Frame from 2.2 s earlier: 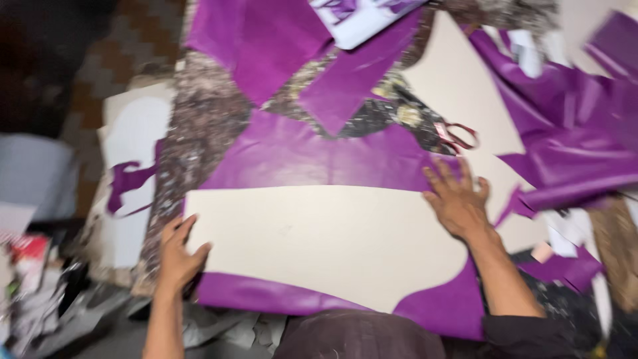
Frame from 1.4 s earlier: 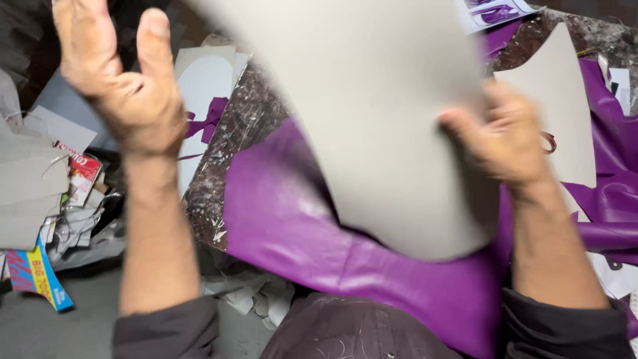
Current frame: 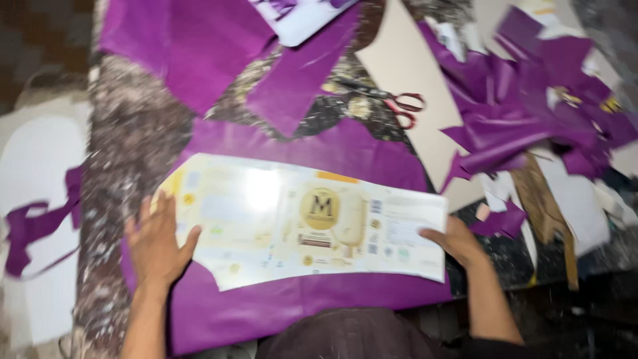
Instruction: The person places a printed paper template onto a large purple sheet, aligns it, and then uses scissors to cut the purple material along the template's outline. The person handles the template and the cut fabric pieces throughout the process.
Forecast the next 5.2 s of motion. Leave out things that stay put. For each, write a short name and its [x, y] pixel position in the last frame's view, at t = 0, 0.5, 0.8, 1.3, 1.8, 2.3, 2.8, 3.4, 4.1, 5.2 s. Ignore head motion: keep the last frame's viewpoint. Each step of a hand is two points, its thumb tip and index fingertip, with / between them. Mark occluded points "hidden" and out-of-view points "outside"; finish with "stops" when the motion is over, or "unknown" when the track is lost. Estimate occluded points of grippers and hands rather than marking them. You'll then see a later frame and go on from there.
Magnum-printed cardboard sleeve template: [304, 221] [305, 211] [302, 216] [292, 220] [301, 218] [300, 214] [304, 215] [295, 217] [288, 216] [261, 220]
left hand: [202, 224]/[170, 191] [194, 240]/[158, 226] [190, 254]/[146, 223] [186, 242]/[159, 218] [199, 221]/[171, 186] [206, 202]/[172, 173] [223, 205]/[182, 180] [229, 207]/[189, 179] [226, 208]/[185, 178] [223, 206]/[187, 180]
right hand: [415, 232]/[417, 222] [401, 194]/[424, 177] [402, 195]/[426, 178] [405, 198]/[423, 178] [403, 195]/[420, 173] [404, 198]/[422, 182] [402, 193]/[421, 176] [407, 199]/[423, 176] [453, 213]/[451, 201] [433, 246]/[433, 245]

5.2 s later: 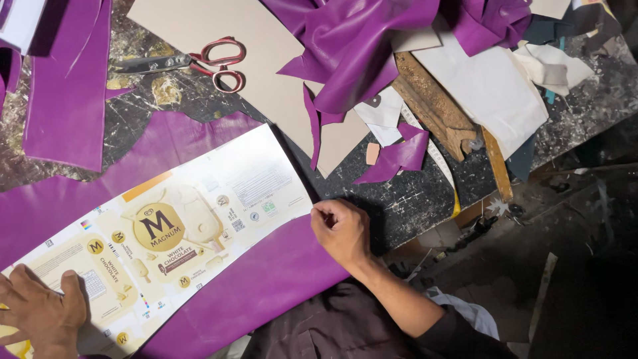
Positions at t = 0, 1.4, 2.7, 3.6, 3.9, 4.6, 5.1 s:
Magnum-printed cardboard sleeve template: [145, 249] [167, 241] [157, 248] [172, 235] [165, 233] [150, 246] [175, 240]
pink tailor's chalk: [372, 154] [370, 145] outside [346, 193] [179, 221] outside [207, 152]
left hand: [77, 265]/[12, 262] [72, 261]/[1, 260] [71, 264]/[2, 262] [80, 261]/[17, 258] [85, 261]/[27, 259] [94, 261]/[30, 266] [97, 263]/[33, 267]
right hand: [315, 212]/[316, 210] [364, 145]/[375, 134] [138, 354]/[136, 349] [340, 185]/[341, 174] [196, 213]/[193, 203] [23, 259]/[4, 261] [228, 150]/[221, 147]

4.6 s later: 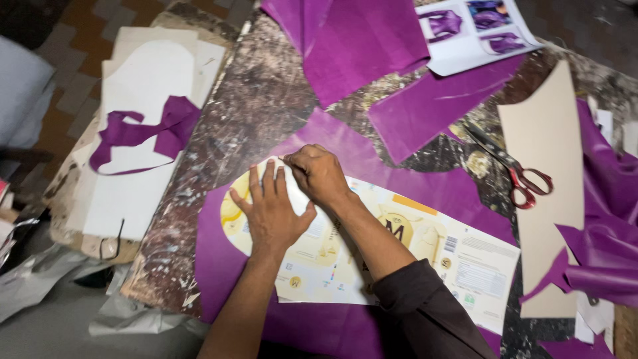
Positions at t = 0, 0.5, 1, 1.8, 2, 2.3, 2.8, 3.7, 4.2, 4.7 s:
Magnum-printed cardboard sleeve template: [364, 239] [357, 242] [366, 240] [358, 253] [353, 247] [353, 245] [350, 248] [372, 238] [367, 241] [367, 241]
pink tailor's chalk: [282, 159] [470, 228] [409, 203] [309, 162] [283, 152] [278, 153] [284, 176] [296, 219] [284, 241] [272, 263]
left hand: [311, 206]/[278, 169] [303, 205]/[272, 168] [307, 195]/[273, 162] [327, 211]/[300, 182] [320, 209]/[286, 173] [324, 216]/[291, 177] [322, 214]/[300, 174] [287, 181]/[288, 160] [286, 180]/[285, 153] [283, 186]/[294, 176]
right hand: [293, 166]/[286, 157] [476, 237]/[477, 231] [475, 233]/[483, 225] [269, 175]/[251, 169] [298, 151]/[286, 146] [290, 154]/[284, 146] [260, 189]/[245, 184] [295, 228]/[298, 213] [246, 230]/[248, 222] [284, 270]/[281, 260]

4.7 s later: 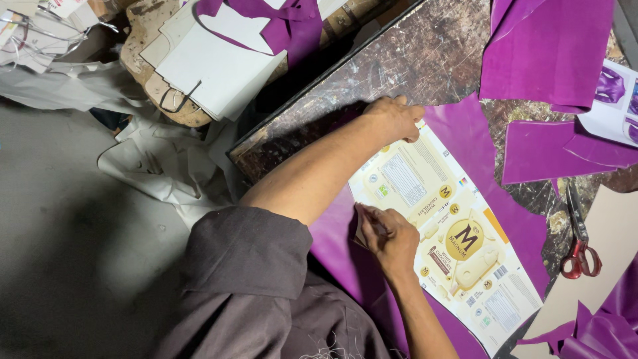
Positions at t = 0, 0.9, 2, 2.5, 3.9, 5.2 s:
Magnum-printed cardboard sleeve template: [449, 234] [508, 259] hidden outside hidden outside
large purple leather sheet: [384, 284] [384, 284] hidden [458, 207] [461, 197] [475, 197]
left hand: [399, 145]/[410, 142] [412, 124]/[423, 96] unknown
right hand: [364, 218]/[367, 208] [545, 314]/[532, 312] [533, 252]/[594, 236] [538, 263]/[549, 238] [465, 297]/[466, 281] outside

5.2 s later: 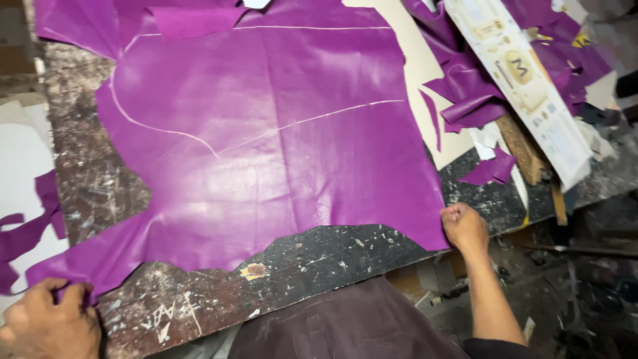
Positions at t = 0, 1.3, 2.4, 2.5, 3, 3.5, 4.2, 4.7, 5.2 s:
Magnum-printed cardboard sleeve template: [513, 80] [513, 80] [534, 55] [521, 50] [294, 156] [263, 161] [269, 151] [273, 151] [352, 86]
large purple leather sheet: [274, 135] [269, 144] [279, 145] [278, 157] stops
left hand: [80, 291]/[76, 285] [419, 216]/[397, 180] [310, 224]/[298, 214] [298, 229]/[289, 221] [191, 235]/[166, 227] [191, 211]/[136, 194] [190, 195]/[131, 172] [199, 200]/[144, 175] [170, 203]/[114, 187]
right hand: [440, 207]/[445, 210] [426, 233]/[434, 227] [502, 122]/[506, 108] [505, 122]/[503, 111] [354, 172]/[331, 171] [374, 164]/[374, 150] [392, 155]/[396, 153] [392, 152]/[396, 152] [482, 121]/[473, 116]

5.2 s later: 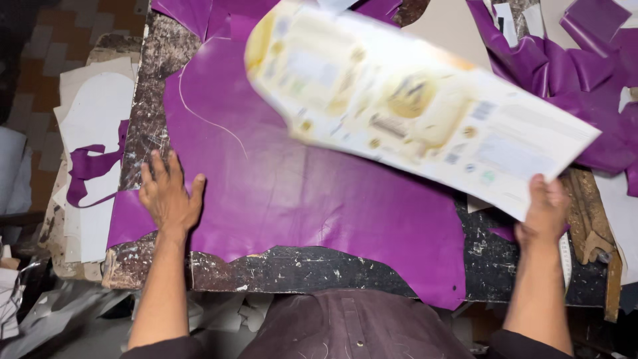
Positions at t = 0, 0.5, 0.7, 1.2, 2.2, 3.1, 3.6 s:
Magnum-printed cardboard sleeve template: [404, 105] [585, 109] [595, 114] [595, 114] [595, 114] [408, 121] [419, 128]
large purple leather sheet: [314, 160] [312, 149] [310, 149] [297, 166] [300, 145] stops
white sheet of material: [620, 219] [620, 219] [620, 219] [620, 219] [620, 219] [620, 219] outside
left hand: [207, 169]/[169, 142] [162, 185]/[138, 179] [161, 184]/[150, 190] [153, 194]/[130, 191] [325, 255]/[302, 223] [416, 192]/[407, 160] [405, 188]/[396, 162]
right hand: [538, 174]/[530, 166] [604, 224]/[592, 226] [481, 237]/[492, 248] [445, 270]/[452, 277] [513, 201]/[520, 191] [581, 259]/[584, 243] outside

